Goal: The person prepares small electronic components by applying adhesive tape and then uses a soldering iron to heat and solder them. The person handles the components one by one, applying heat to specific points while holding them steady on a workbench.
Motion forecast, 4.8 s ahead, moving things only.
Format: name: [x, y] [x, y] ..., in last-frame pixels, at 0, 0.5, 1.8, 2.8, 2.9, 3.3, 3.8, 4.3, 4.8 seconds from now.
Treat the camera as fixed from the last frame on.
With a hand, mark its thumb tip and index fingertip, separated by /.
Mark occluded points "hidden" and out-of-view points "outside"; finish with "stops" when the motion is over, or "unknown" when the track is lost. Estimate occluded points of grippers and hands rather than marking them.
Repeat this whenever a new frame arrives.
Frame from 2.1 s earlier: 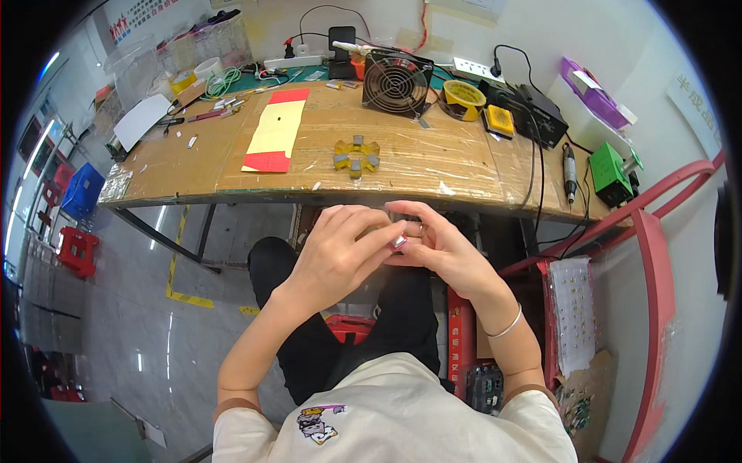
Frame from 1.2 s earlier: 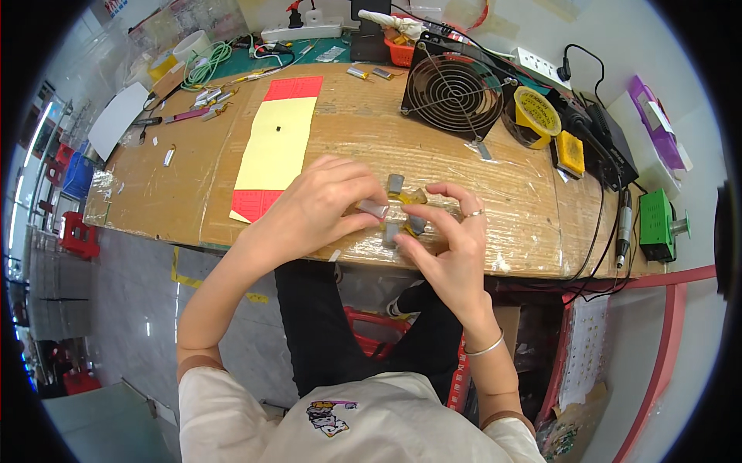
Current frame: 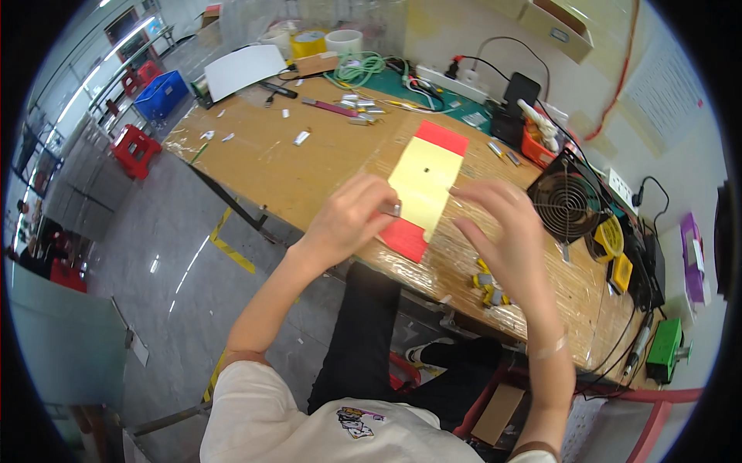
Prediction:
red circuit board with attached silver battery: [392, 210] [351, 209] [470, 273] [467, 270] [468, 269] [467, 267] [468, 265] [465, 265] [461, 263]
pink utility knife: [332, 108] [320, 106] [484, 309] [489, 310] [491, 307] [492, 303] [488, 302] stops
left hand: [389, 217]/[388, 202] [355, 213]/[353, 199] [467, 284]/[479, 257] [461, 279]/[468, 260] [461, 278]/[467, 259] [461, 277]/[467, 259] [462, 274]/[466, 254] [462, 274]/[475, 252] [456, 273]/[474, 252]
right hand: [465, 226]/[466, 200] [334, 106]/[340, 100] [479, 329]/[479, 326] [480, 330]/[470, 319] [484, 332]/[472, 319] [491, 323]/[476, 312] [484, 326]/[470, 313] [482, 321]/[474, 302] [483, 322]/[480, 311]

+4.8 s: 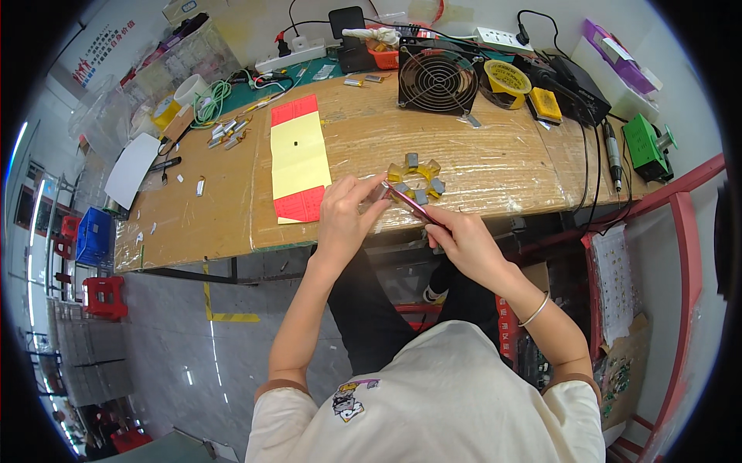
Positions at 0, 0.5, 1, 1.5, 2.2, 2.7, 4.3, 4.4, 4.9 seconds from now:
pink utility knife: [413, 206] [409, 205] [412, 205] [410, 207] [410, 209] [411, 210] [404, 206] [408, 208] [358, 127]
right hand: [430, 227]/[423, 219] [435, 230]/[428, 214] [424, 224]/[408, 219] [425, 228]/[416, 215] [425, 232]/[417, 233] [424, 232]/[410, 225] [441, 234]/[424, 206] [444, 233]/[428, 206] [378, 135]/[371, 119]

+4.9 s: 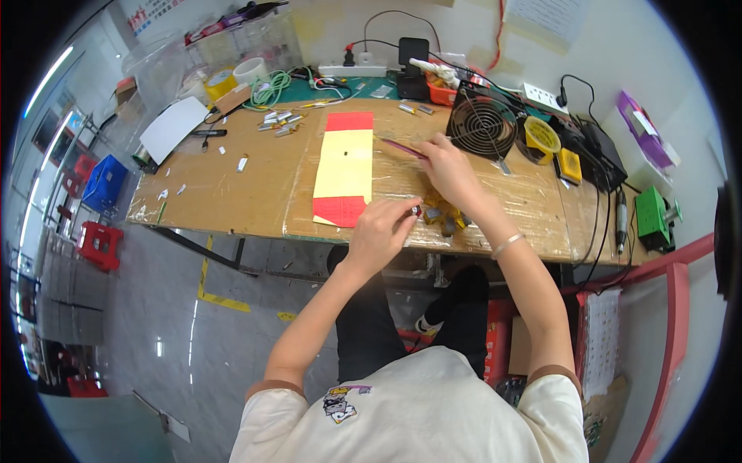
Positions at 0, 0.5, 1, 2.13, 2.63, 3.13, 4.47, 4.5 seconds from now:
red circuit board with attached silver battery: [415, 211] [419, 217] [422, 223] [449, 227] [445, 236] stops
pink utility knife: [406, 149] [382, 169] stops
left hand: [412, 219]/[416, 200] [417, 224]/[418, 208] [415, 224]/[417, 211] [436, 230]/[438, 218] [440, 235]/[440, 227] [435, 237]/[434, 229] [439, 238]/[440, 229] [440, 237]/[441, 228]
right hand: [421, 161]/[419, 145] [415, 223]/[421, 203] [421, 231]/[427, 216] [445, 232]/[450, 217] [438, 245]/[441, 227] stops

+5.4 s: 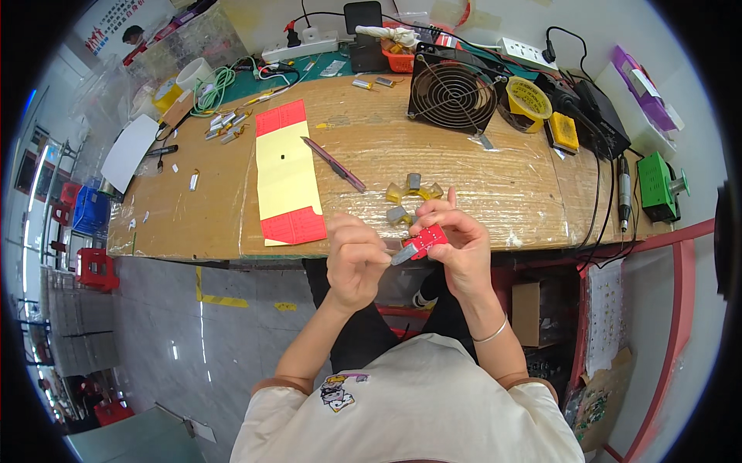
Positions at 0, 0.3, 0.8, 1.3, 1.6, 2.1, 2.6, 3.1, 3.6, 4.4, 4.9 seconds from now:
red circuit board with attached silver battery: [422, 243] [424, 239] [466, 211] [424, 215] [426, 217] [430, 224] [422, 236] [418, 266] [427, 269] [487, 196] [488, 188]
left hand: [397, 261]/[382, 256] [408, 268]/[400, 249] [265, 256]/[267, 257] [389, 246]/[341, 183] [387, 246]/[331, 180] [379, 244]/[377, 232] [391, 246]/[385, 235] [393, 250]/[383, 237] [388, 254]/[362, 217] [349, 221]/[336, 193] [348, 174]/[330, 163]
right hand: [418, 243]/[425, 222] [416, 252]/[419, 223] [474, 210]/[470, 187] [435, 215]/[436, 194] [449, 212]/[438, 196] [440, 229]/[444, 206] [418, 250]/[438, 221] [406, 297]/[431, 258] [432, 298]/[445, 258] [502, 199]/[503, 182] [499, 190]/[502, 178]

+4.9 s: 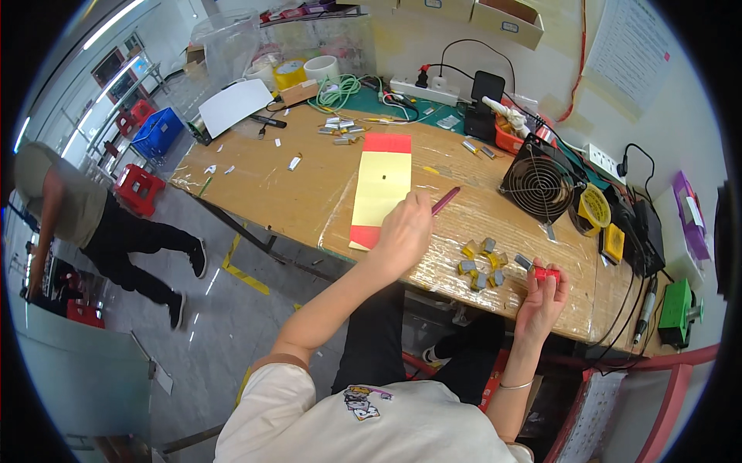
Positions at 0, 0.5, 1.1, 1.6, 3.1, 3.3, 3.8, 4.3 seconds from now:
red circuit board with attached silver battery: [541, 271] [540, 272] [533, 280] [526, 289] [511, 272] [508, 271] [495, 282] [479, 284]
pink utility knife: [442, 204] [283, 133] [233, 152] [247, 142] stops
left hand: [435, 218]/[424, 202] [278, 147]/[279, 146] [264, 132]/[254, 121] [474, 198]/[469, 155] [461, 226]/[485, 207] [479, 285]/[499, 242] [485, 286]/[488, 268] [470, 283]/[481, 272]
right hand: [549, 275]/[554, 266] [548, 276]/[552, 266] [539, 285]/[547, 272] [529, 294]/[538, 279] [508, 283]/[523, 264] [505, 280]/[521, 261] [487, 291]/[506, 276] [468, 286]/[496, 287]

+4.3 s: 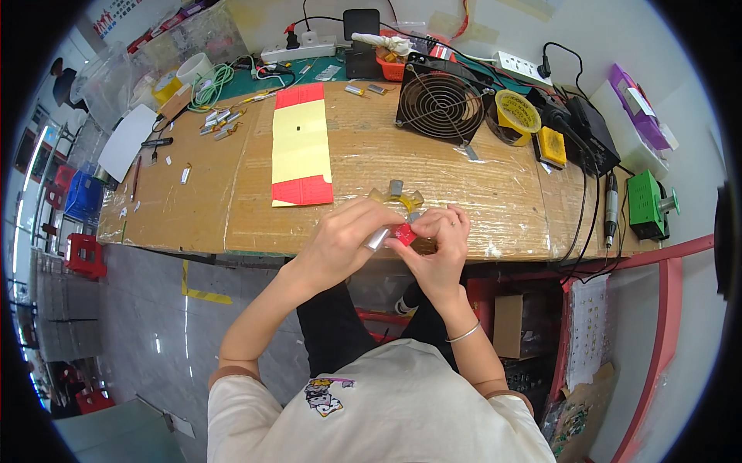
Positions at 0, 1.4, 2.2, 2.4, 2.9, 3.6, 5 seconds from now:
black soldering iron: [576, 141] [576, 141] [577, 141] [577, 142] [574, 136] [581, 149] [571, 179]
left hand: [386, 236]/[392, 222] [388, 247]/[401, 229] [386, 253]/[398, 229] [389, 251]/[399, 230] stops
right hand: [388, 239]/[418, 233] [401, 248]/[416, 244] [564, 135]/[571, 139] [570, 129]/[569, 125] [575, 132]/[569, 125] [585, 146]/[579, 137] [571, 180]/[573, 174]

